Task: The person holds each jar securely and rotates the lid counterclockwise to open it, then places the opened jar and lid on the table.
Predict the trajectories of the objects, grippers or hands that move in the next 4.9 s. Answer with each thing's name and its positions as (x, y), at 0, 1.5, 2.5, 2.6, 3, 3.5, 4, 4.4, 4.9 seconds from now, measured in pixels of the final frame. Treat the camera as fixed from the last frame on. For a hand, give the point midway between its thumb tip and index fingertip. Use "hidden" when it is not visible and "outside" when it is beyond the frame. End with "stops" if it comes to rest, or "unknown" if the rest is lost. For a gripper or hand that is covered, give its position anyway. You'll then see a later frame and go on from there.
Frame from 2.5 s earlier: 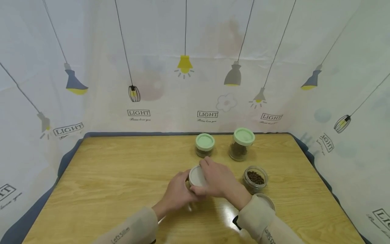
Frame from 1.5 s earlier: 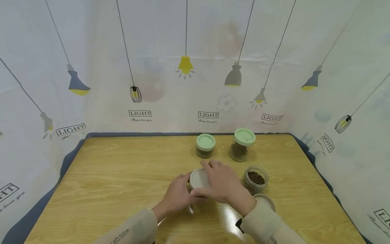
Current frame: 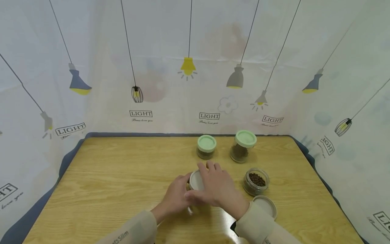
right hand: (193, 176) (192, 175) (195, 185) (194, 186) (196, 175) (196, 180) (195, 182) (193, 176) (194, 183)

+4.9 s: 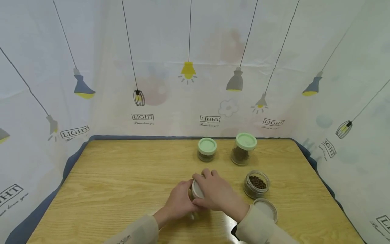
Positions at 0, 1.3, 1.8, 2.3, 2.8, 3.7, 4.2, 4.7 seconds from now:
beige jar lid: (199, 189) (198, 187) (200, 191) (200, 191) (200, 190) (204, 188) (212, 188) (221, 190)
right hand: (194, 185) (195, 183) (195, 188) (196, 188) (195, 187) (198, 183) (205, 183) (214, 184)

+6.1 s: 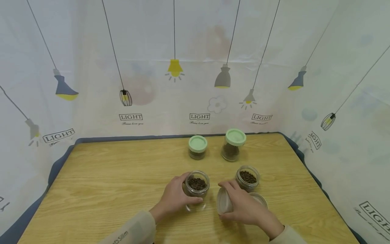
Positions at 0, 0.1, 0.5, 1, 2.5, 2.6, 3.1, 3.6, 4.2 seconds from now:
tall glass jar of coffee beans: hidden (196, 189) (195, 189) (195, 189) (203, 182) (206, 181) (214, 179) (217, 182) (217, 184)
beige jar lid: (224, 201) (224, 201) (221, 206) (221, 208) stops
right hand: (217, 195) (218, 196) (218, 200) (220, 203) (226, 188) (227, 186) stops

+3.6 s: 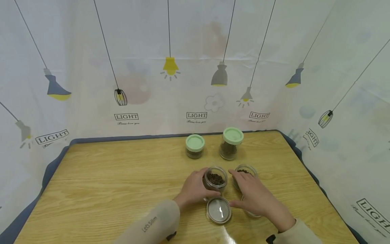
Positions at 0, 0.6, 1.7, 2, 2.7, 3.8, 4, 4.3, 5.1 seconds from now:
short glass jar of coffee beans: (194, 152) (194, 152) (194, 152) (194, 152) (194, 152) (194, 151) (194, 151) (194, 152) (188, 159)
mint green jar lid: (195, 142) (195, 142) (195, 142) (195, 142) (195, 142) (195, 142) (195, 142) (195, 143) (189, 150)
left hand: (215, 178) (215, 179) (199, 171) (192, 164) (188, 151) (195, 147) (196, 146) (196, 147) (191, 153)
right hand: (228, 183) (225, 184) (222, 184) (219, 181) (211, 176) (206, 170) (206, 170) (205, 170) (202, 171)

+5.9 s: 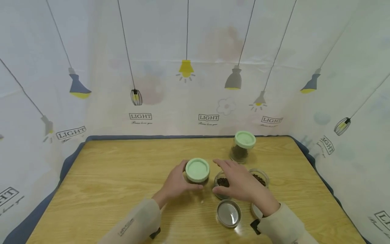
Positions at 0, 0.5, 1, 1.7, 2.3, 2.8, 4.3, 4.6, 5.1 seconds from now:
short glass jar of coffee beans: (196, 181) (194, 190) (187, 191) stops
mint green jar lid: (197, 169) (196, 178) (195, 182) stops
left hand: (199, 171) (198, 179) (199, 181) (199, 182) stops
right hand: (213, 172) (206, 174) (194, 175) (191, 178) stops

